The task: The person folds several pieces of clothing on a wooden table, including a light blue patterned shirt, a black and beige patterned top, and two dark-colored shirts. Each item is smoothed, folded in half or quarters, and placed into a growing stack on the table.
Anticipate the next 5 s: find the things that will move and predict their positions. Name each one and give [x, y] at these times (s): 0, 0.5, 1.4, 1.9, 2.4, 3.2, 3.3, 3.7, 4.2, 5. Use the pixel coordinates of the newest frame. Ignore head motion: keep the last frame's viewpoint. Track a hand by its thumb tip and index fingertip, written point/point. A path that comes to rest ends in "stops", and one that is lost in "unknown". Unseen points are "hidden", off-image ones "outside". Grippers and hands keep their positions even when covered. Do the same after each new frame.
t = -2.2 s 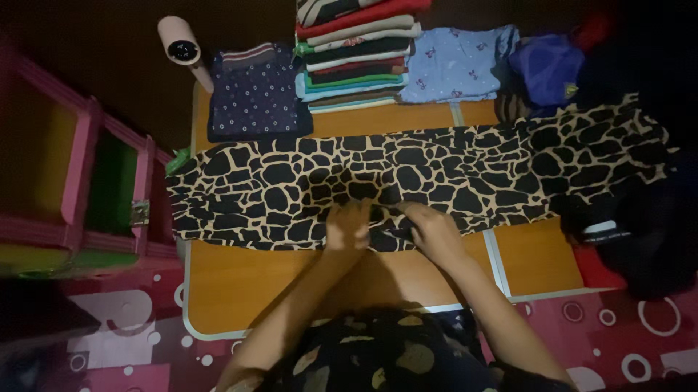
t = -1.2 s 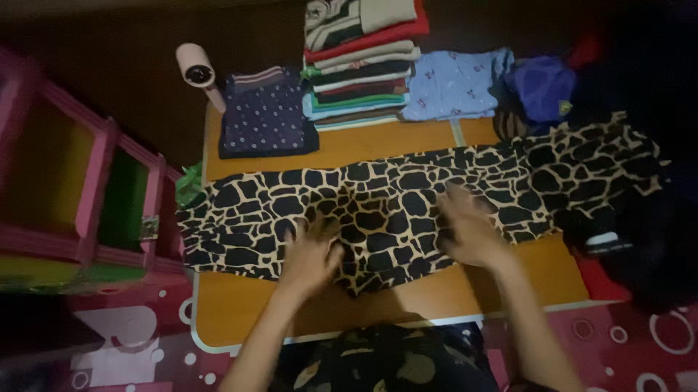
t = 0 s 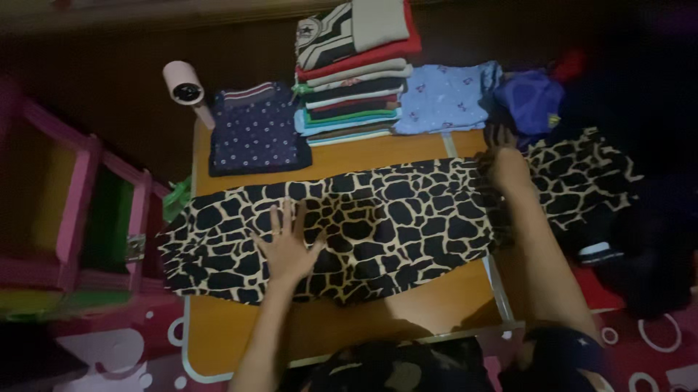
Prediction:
black and beige giraffe-print garment: [398, 223] [395, 222] [375, 220] [377, 213] [415, 200] [344, 221] [341, 221] [337, 222] stops
left hand: [326, 234]/[301, 202] [323, 231]/[300, 199] [287, 212]/[258, 187] [406, 238]/[395, 195] [425, 236]/[419, 193] [287, 195]/[294, 193] [293, 201]/[293, 191] [253, 222]/[251, 208] [250, 215]/[236, 205] [288, 213]/[287, 206]
right hand: [483, 156]/[486, 151] [503, 154]/[500, 149] [466, 179]/[475, 154] [543, 189]/[610, 181] [676, 124]/outside [403, 191]/[409, 180] [403, 196]/[415, 177] [399, 211]/[413, 179] [409, 190]/[416, 170] [358, 180]/[364, 183]

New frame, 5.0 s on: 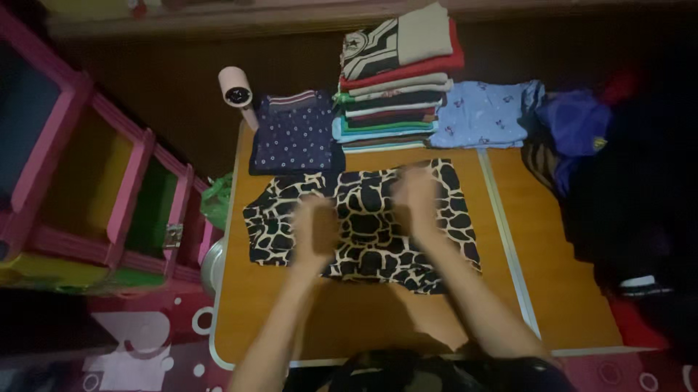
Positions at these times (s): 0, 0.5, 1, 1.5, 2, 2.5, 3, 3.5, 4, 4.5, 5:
left hand: [322, 213]/[321, 206] [329, 211]/[298, 186] [315, 209]/[300, 186] [416, 213]/[408, 183] [318, 199]/[303, 176] [322, 202]/[306, 179] [354, 201]/[338, 175] [314, 197]/[296, 176] [313, 197]/[295, 175] [314, 196]/[296, 175] [371, 242]/[357, 220]
right hand: [393, 186]/[398, 190] [429, 187]/[441, 161] [350, 205]/[355, 180] [423, 186]/[431, 158] [412, 191]/[422, 166] [420, 229]/[434, 198] [365, 199]/[370, 174] [367, 191]/[379, 166] [409, 178]/[421, 152] [371, 232]/[365, 208] [454, 246]/[452, 221]

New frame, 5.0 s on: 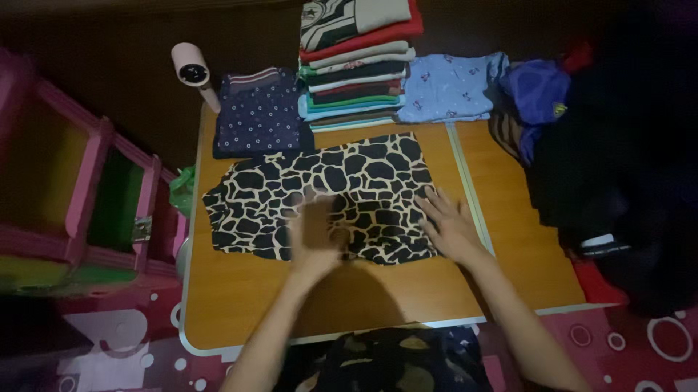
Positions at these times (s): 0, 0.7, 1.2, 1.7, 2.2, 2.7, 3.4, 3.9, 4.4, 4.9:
black and beige giraffe-print garment: [327, 201] [330, 215] [362, 231] [365, 259] [362, 252] [349, 225] [339, 210] [344, 211] [347, 214] [350, 218]
left hand: [341, 223]/[326, 202] [399, 272]/[393, 254] [384, 292]/[400, 271] [296, 272]/[310, 260] [282, 263]/[292, 262] [292, 233]/[292, 224] [346, 194]/[342, 167] [354, 198]/[345, 170] [386, 257]/[360, 207] [358, 247]/[327, 200]
right hand: [422, 220]/[419, 196] [432, 252]/[410, 211] [503, 259]/[493, 251] [480, 269]/[467, 263] [457, 293]/[443, 278] [396, 203]/[395, 203] [388, 173]/[379, 181] [411, 229]/[413, 223] [417, 231]/[427, 231] [361, 207]/[368, 176]

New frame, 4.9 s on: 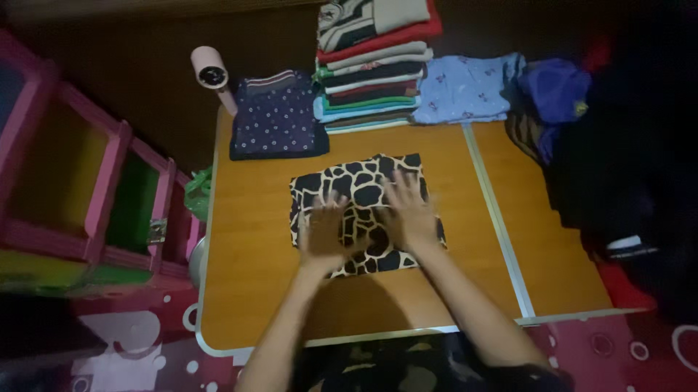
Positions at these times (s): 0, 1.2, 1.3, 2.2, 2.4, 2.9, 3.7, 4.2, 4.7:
left hand: [373, 243]/[343, 196] [293, 200]/[285, 214] [295, 198]/[285, 212] [352, 193]/[339, 168] [324, 192]/[316, 168] [322, 194]/[311, 172] [331, 208]/[323, 185] [329, 213]/[316, 185] [329, 210]/[317, 187]
right hand: [377, 205]/[385, 174] [391, 200]/[402, 170] [390, 200]/[402, 170] [392, 200]/[403, 173] [388, 197]/[401, 170] [365, 189]/[374, 159] [392, 178]/[402, 153] [352, 234]/[360, 200] [401, 213]/[412, 184]

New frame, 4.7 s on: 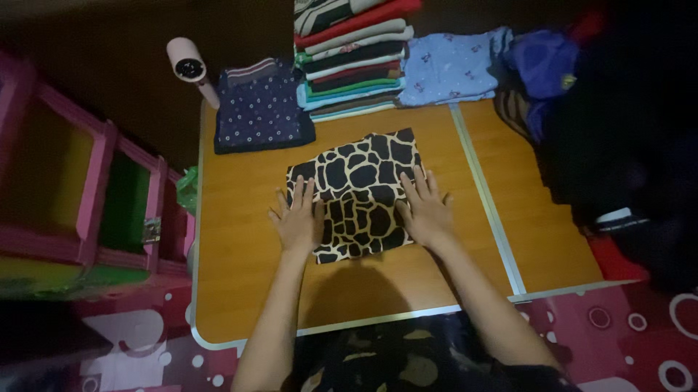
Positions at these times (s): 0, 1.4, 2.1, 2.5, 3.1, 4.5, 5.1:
black and beige giraffe-print garment: [358, 196] [363, 202] [467, 86] [459, 29] [455, 45] [472, 32] [468, 42]
navy shirt with shark print: hidden hidden outside outside outside outside [687, 67]
left hand: [322, 203]/[309, 180] [333, 223]/[320, 216] [424, 119]/[418, 99] [429, 54]/[417, 52] [421, 64]/[406, 60] [464, 95]/[451, 62] [462, 144]/[463, 136]
right hand: [394, 202]/[403, 172] [394, 199]/[422, 194] [519, 85]/[525, 73] [492, 22]/[496, 12] [493, 38]/[501, 27] [465, 60]/[478, 31] [693, 74]/[697, 69]

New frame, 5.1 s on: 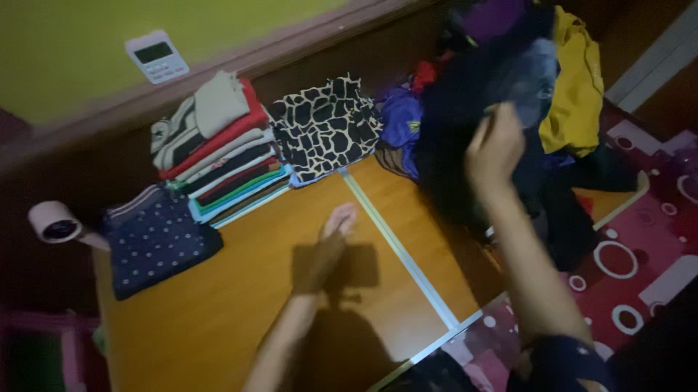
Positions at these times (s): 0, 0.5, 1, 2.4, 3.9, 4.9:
navy shirt with shark print: [507, 93] [301, 279] [287, 306] [339, 232] [309, 268] [302, 312]
left hand: [350, 219]/[352, 207] [284, 298]/[288, 265] [228, 362]/[219, 335] [183, 371]/[194, 329] outside/[224, 385] outside
right hand: [483, 126]/[483, 121] [322, 244]/[325, 223] [336, 251]/[336, 252] [345, 171]/[349, 158] [395, 262]/[400, 257] [442, 199]/[432, 173]

